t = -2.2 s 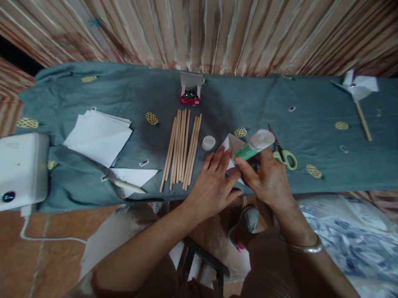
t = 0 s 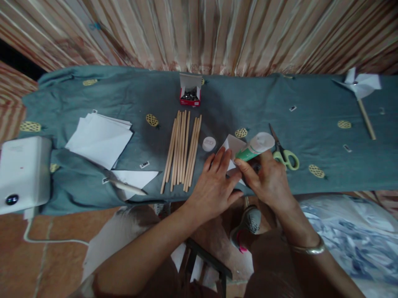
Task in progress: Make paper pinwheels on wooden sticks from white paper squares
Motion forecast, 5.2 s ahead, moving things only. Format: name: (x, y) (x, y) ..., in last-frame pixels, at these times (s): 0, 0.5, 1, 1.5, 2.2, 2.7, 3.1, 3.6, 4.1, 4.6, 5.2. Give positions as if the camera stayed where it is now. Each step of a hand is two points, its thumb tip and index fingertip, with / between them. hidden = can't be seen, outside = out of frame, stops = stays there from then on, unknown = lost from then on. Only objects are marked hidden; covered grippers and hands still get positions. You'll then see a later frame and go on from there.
green and white glue tube: (253, 149) (258, 147) (256, 145) (252, 145) (287, 141) (303, 144) (283, 148) (278, 150) (275, 153) (271, 156) (196, 137)
translucent white glue cap: (209, 143) (209, 143) (209, 143) (209, 143) (209, 143) (209, 143) (211, 145) (239, 152) (241, 155) (242, 157) (166, 151)
left hand: (241, 192)/(241, 172) (241, 193)/(243, 171) (241, 193)/(243, 172) (241, 193)/(240, 174) (240, 193)/(244, 170) (244, 187)/(246, 162) (210, 149)/(218, 138) (244, 155)/(235, 141) (248, 159)/(238, 145) (245, 162)/(238, 146) (187, 152)/(183, 139)
right hand: (236, 162)/(244, 151) (241, 160)/(247, 152) (238, 157)/(245, 149) (236, 160)/(242, 148) (264, 148)/(268, 147) (311, 137)/(298, 140) (293, 147)/(285, 147) (298, 148)/(287, 147) (290, 150)/(282, 151) (282, 158)/(273, 155) (252, 165)/(247, 151)

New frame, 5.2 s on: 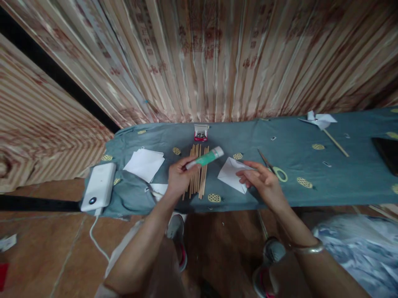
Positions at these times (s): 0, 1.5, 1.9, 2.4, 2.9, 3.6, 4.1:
green and white glue tube: (207, 157) (182, 157) stops
translucent white glue cap: (190, 166) (172, 165) stops
white paper square with diagonal cuts: (235, 174) (238, 183) stops
left hand: (202, 166)/(199, 160) (238, 197)/(240, 193) (237, 198)/(242, 195) (239, 199)/(244, 199) (238, 202)/(243, 200) (238, 199)/(241, 197) (238, 198)/(241, 199)
right hand: (243, 172)/(242, 166) (246, 195)/(244, 196) (244, 192)/(244, 194) (245, 192)/(244, 191) (246, 194)/(245, 196) (244, 191)/(245, 195) (245, 192)/(243, 191)

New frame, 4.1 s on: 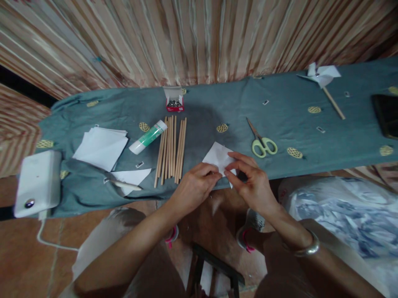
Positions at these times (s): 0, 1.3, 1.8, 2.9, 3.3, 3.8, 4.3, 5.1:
left hand: (219, 180)/(223, 179) (208, 166)/(211, 166) (214, 171)/(217, 168) (209, 159)/(212, 160) (210, 159)/(213, 160) (210, 159)/(213, 160) (210, 159)/(214, 161) (213, 162)/(215, 163)
right hand: (227, 172)/(225, 171) (240, 169)/(230, 157) (234, 176)/(228, 163) (232, 177)/(221, 167) (232, 177)/(222, 167) (230, 173)/(221, 164) (227, 169)/(216, 159) (225, 169)/(212, 161)

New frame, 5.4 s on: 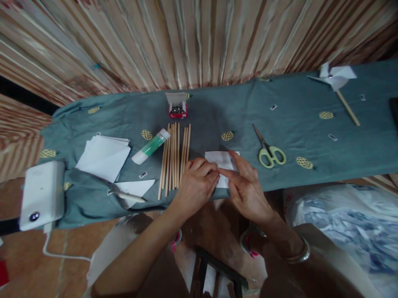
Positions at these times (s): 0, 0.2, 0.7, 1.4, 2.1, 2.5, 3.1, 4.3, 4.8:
right hand: (231, 179)/(217, 169) (237, 176)/(224, 161) (247, 188)/(236, 169) (245, 187)/(236, 173) (242, 187)/(237, 184) (247, 186)/(244, 186) (244, 187)/(243, 186) (232, 174)/(229, 176) (230, 172)/(228, 174)

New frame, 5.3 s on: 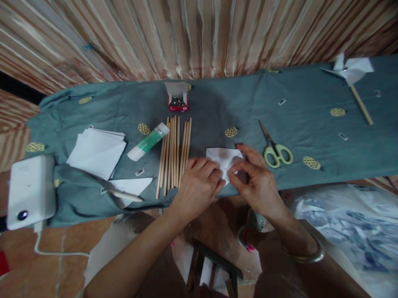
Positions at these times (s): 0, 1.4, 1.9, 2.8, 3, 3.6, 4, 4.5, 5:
white paper square with diagonal cuts: (224, 166) (222, 165) (222, 164) (221, 166) (221, 166) (225, 166) (229, 165) (234, 172) (234, 170)
left hand: (225, 181)/(221, 176) (225, 181)/(222, 176) (221, 177)/(221, 172) (233, 213)/(231, 209) (222, 206)/(221, 203) (222, 202)/(222, 200) (215, 191)/(215, 186) (229, 198)/(231, 190) (234, 193)/(234, 188)
right hand: (232, 171)/(230, 175) (231, 176)/(224, 173) (234, 180)/(220, 171) (228, 180)/(217, 174) (235, 178)/(221, 171) (236, 154)/(232, 142) (247, 161)/(245, 156) (254, 179)/(251, 172) (261, 186)/(245, 179)

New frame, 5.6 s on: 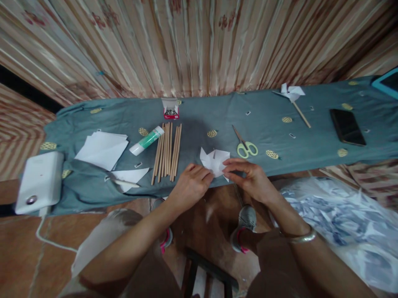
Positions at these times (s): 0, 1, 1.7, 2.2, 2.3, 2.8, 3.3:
right hand: (226, 174)/(223, 174) (219, 167)/(216, 168) (219, 167)/(218, 167) (219, 166)/(217, 167) (219, 166)/(216, 165) (221, 169)/(211, 167) (219, 171)/(209, 167)

